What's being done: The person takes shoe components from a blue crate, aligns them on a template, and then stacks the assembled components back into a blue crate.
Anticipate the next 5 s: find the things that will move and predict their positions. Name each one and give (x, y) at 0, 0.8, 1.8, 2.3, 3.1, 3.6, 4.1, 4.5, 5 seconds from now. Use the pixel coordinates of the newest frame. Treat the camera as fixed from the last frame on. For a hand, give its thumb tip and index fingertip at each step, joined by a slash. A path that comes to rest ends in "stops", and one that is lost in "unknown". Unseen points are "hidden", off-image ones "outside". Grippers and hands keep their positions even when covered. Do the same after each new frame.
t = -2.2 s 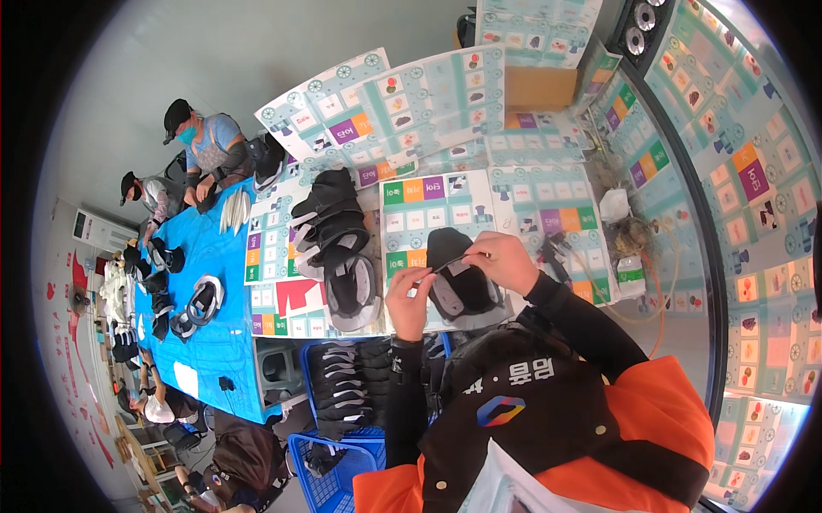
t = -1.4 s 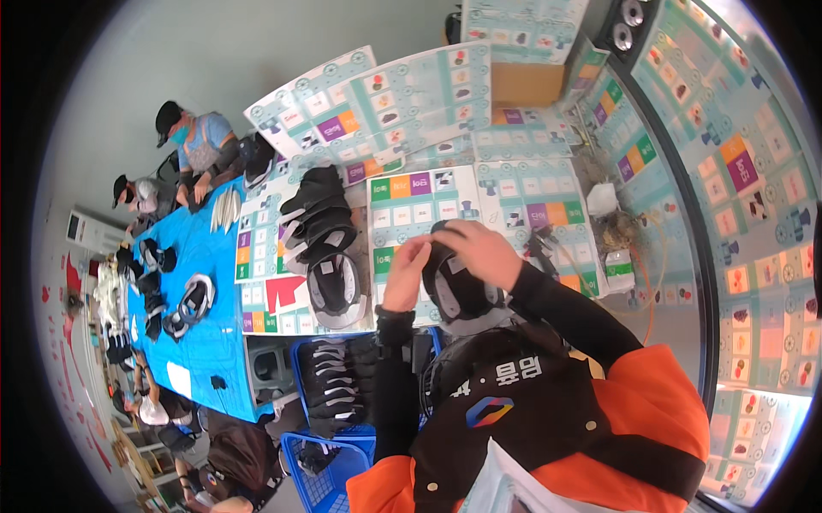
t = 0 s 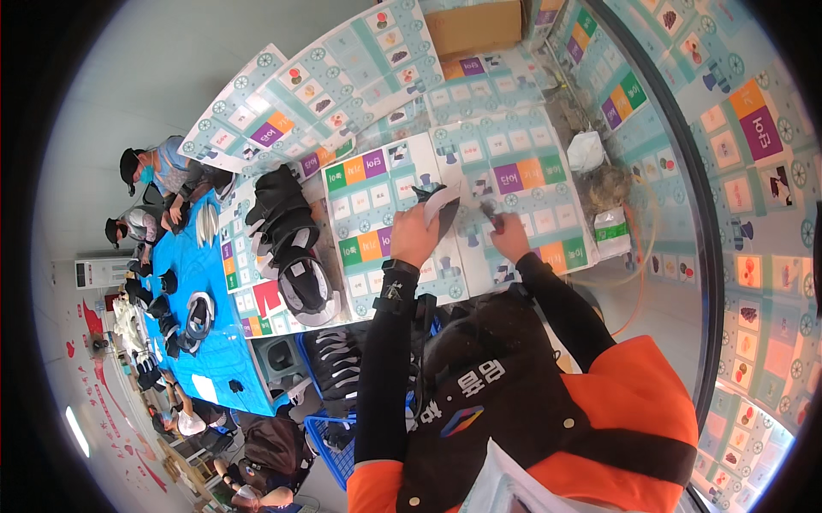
black and grey shoe upper: (439, 209) (434, 212) (431, 218) (432, 216) (437, 214) (411, 230) (170, 312) hidden hidden
black and grey shoe upper: (307, 287) (307, 287) (307, 287) (307, 287) (307, 287) (307, 287) (307, 287) (307, 287) (339, 301)
spray gun with hose: (493, 217) (465, 230) (456, 238) (465, 233) (475, 224) (458, 246) (523, 207) (501, 213) (506, 214)
left hand: (436, 216)/(425, 207) (430, 214)/(420, 207) (421, 221)/(413, 216) (425, 219)/(415, 214) (431, 219)/(420, 212) (401, 245)/(394, 247) (207, 361)/(204, 367) (297, 282)/(279, 276) (324, 309)/(306, 286)
right hand: (492, 232)/(498, 218) (471, 242)/(473, 242) (465, 249)/(467, 252) (471, 247)/(474, 248) (480, 237)/(482, 236) (464, 258)/(459, 253) (527, 206)/(525, 197) (505, 227)/(501, 219) (355, 291)/(338, 272)

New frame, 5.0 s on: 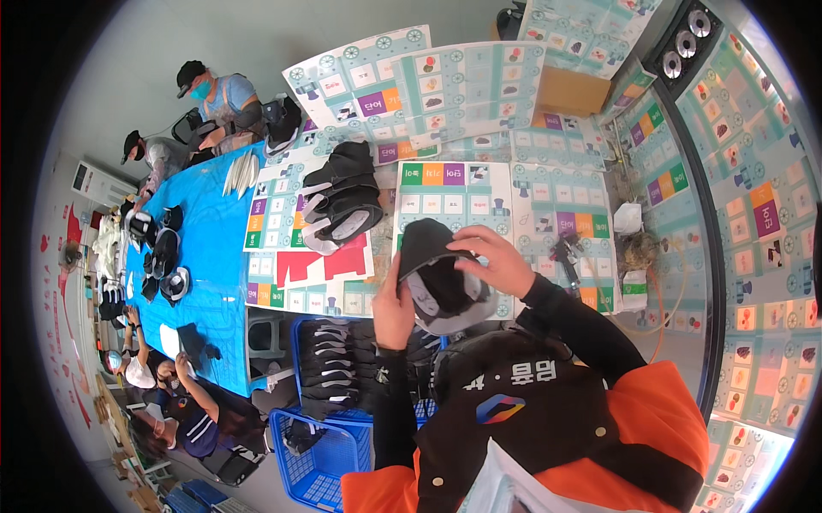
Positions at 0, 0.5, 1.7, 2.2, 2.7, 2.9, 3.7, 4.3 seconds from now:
black and grey shoe upper: (443, 276) (477, 284) (498, 259) (523, 238) (529, 237) (526, 239) stops
spray gun with hose: (564, 253) (564, 253) (564, 253) (560, 249) (533, 263) (525, 266) (526, 260) (520, 273)
small white stick: (473, 255) (509, 258) hidden hidden hidden hidden hidden hidden
left hand: (404, 284)/(397, 254) (445, 291)/(438, 277) (447, 271)/(433, 257) (508, 240)/(497, 234) (517, 234)/(504, 232) (515, 235)/(502, 233) (509, 236)/(494, 235) (508, 237)/(494, 234)
right hand: (461, 271)/(452, 247) (490, 262)/(488, 258) (532, 234)/(531, 217) (560, 265)/(568, 250) (529, 275)/(525, 278) (528, 272)/(526, 275) (528, 267)/(524, 268) (523, 282)/(521, 282)

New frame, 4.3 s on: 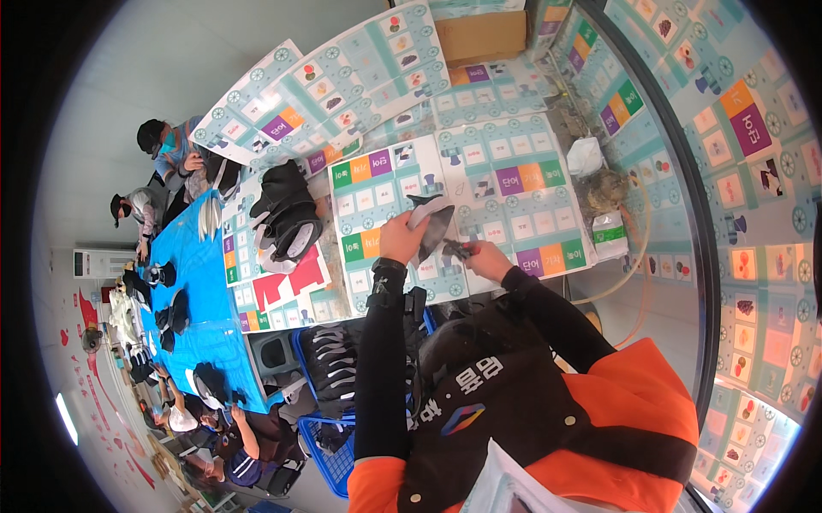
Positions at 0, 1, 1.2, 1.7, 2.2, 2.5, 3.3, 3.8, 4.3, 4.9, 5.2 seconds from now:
black and grey shoe upper: (432, 222) (435, 221) (436, 219) (410, 236) (143, 321) hidden hidden hidden hidden hidden hidden
black and grey shoe upper: (290, 239) (290, 239) (290, 239) (290, 239) (290, 239) (295, 234) (366, 288) (378, 277) (401, 269) (392, 277) (390, 278)
spray gun with hose: (456, 250) (475, 231) (471, 237) (504, 218) stops
small white stick: hidden hidden hidden hidden hidden (523, 234) (379, 252) (411, 254) hidden hidden hidden
left hand: (428, 218)/(417, 218) (435, 216)/(425, 212) (435, 216)/(425, 211) (385, 251)/(382, 259) (251, 297)/(231, 300) (293, 240)/(281, 226) (349, 308)/(329, 291) (356, 295)/(345, 281) (362, 279)/(366, 274) (346, 270)/(358, 271) (346, 263)/(362, 259)
right hand: (464, 258)/(465, 257) (479, 240)/(481, 238) (478, 245)/(478, 244) (499, 231)/(507, 218) (508, 222)/(504, 215) (525, 241)/(521, 232) (367, 261)/(368, 254) (390, 263)/(389, 256) (405, 253)/(408, 252) (396, 258)/(396, 250) (385, 262)/(380, 234)

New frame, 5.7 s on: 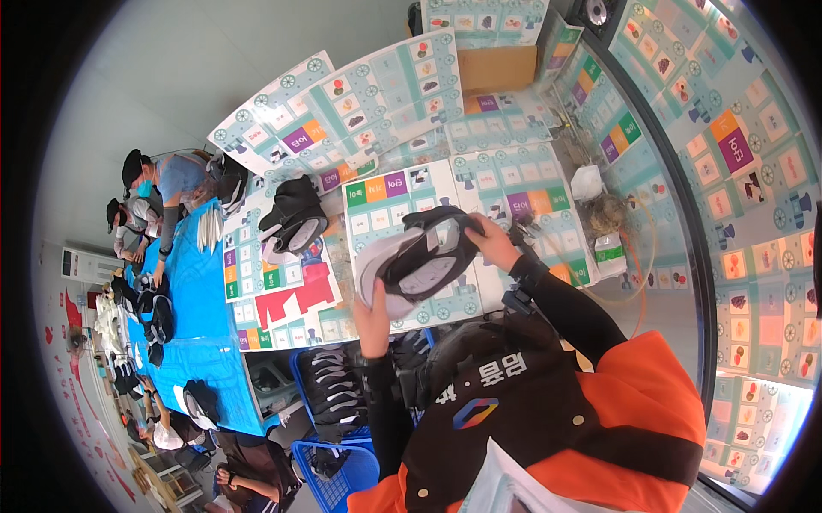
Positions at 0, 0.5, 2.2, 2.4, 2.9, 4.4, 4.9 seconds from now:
black and grey shoe upper: (419, 262) (449, 240) (453, 243) (449, 245) (449, 245) (435, 260) (139, 323)
spray gun with hose: (520, 231) (518, 232) (484, 247) (481, 253) (489, 254) (526, 237) (514, 232)
left hand: (386, 285)/(377, 272) (452, 236)/(437, 228) (456, 245)/(437, 239) (452, 248)/(433, 242) (455, 244)/(437, 237) (409, 280)/(402, 284) (273, 308)/(253, 307)
right hand: (465, 232)/(465, 219) (524, 244)/(526, 231) (492, 254)/(488, 254) (492, 261)/(487, 259) (495, 262)/(494, 265) (517, 252)/(519, 240) (517, 244)/(515, 235)

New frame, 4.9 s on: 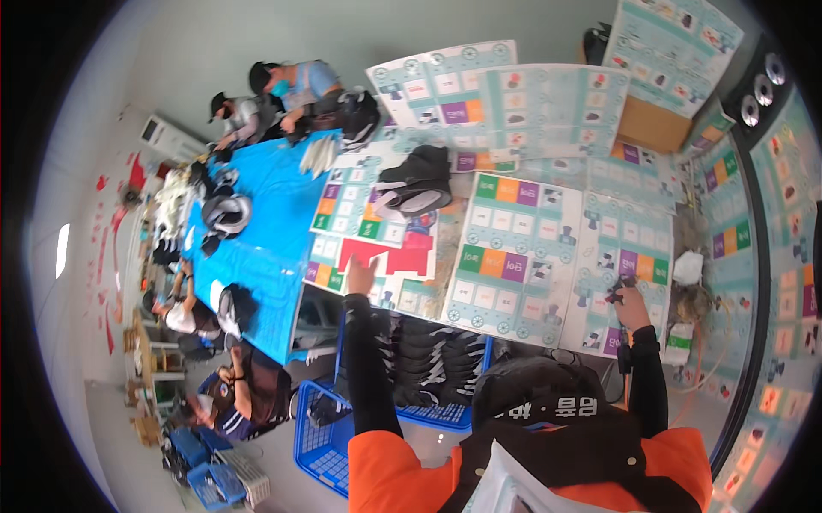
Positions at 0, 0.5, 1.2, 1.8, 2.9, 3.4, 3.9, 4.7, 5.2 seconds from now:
black and grey shoe upper: (227, 212) (262, 219) stops
black and grey shoe upper: (415, 198) (425, 197) (425, 285) (511, 319) (543, 294) (569, 274) (572, 278) stops
black and grey shoe upper: (421, 165) (439, 171) (420, 241) (418, 251) stops
spray gun with hose: (619, 291) (627, 300) (627, 300) (627, 300) (627, 300) (627, 294) (609, 299) (588, 303) (579, 302)
small white stick: hidden (640, 363) (559, 294) (557, 291) hidden hidden hidden hidden hidden
left hand: (374, 258)/(355, 249) (433, 184)/(431, 169) (403, 266)/(405, 256) (486, 309)/(485, 286) (489, 298)/(476, 264) (552, 271)/(546, 259) (557, 286)/(555, 271) (574, 282)/(559, 270) (568, 283)/(554, 273)
right hand: (617, 303)/(619, 294) (644, 367)/(649, 360) (560, 302)/(557, 294) (540, 294)/(542, 289) (583, 272)/(581, 248) (615, 303)/(623, 292) (605, 311)/(606, 306) (590, 310)/(587, 312) (582, 310)/(579, 310)

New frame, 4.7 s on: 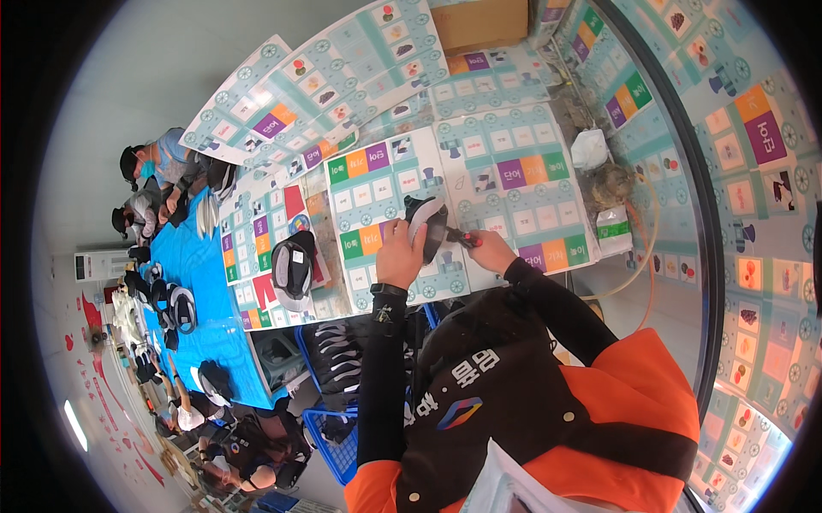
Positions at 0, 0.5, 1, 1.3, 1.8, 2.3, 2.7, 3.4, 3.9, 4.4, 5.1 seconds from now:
black and grey shoe upper: (426, 224) (425, 227) (423, 231) (422, 230) (423, 229) (425, 225) (426, 229) (362, 272) (162, 318) stops
black and grey shoe upper: (294, 269) (294, 269) (294, 269) (294, 269) (294, 269) (294, 269) (294, 269) (294, 269) (295, 267) (311, 274) (349, 291)
spray gun with hose: (464, 237) (452, 241) (456, 247) (457, 251) (461, 239) (463, 233) (467, 233) (506, 210) (502, 201) stops
small white stick: hidden hidden hidden hidden hidden hidden hidden hidden (509, 212) (464, 241) hidden
left hand: (425, 230)/(407, 225) (419, 234)/(403, 231) (417, 239)/(402, 235) (417, 237)/(402, 234) (418, 233)/(402, 230) (421, 225)/(406, 223) (422, 230)/(405, 228) (348, 290)/(341, 294) (309, 295)/(274, 285) (300, 261)/(293, 260) (351, 313)/(331, 289)
right hand: (470, 243)/(471, 244) (461, 247)/(461, 247) (467, 256)/(465, 253) (463, 258)/(466, 259) (467, 244)/(467, 244) (474, 242)/(472, 238) (477, 243)/(475, 240) (503, 225)/(504, 214) (511, 215)/(505, 204) (464, 246)/(459, 236) (377, 294)/(352, 273)

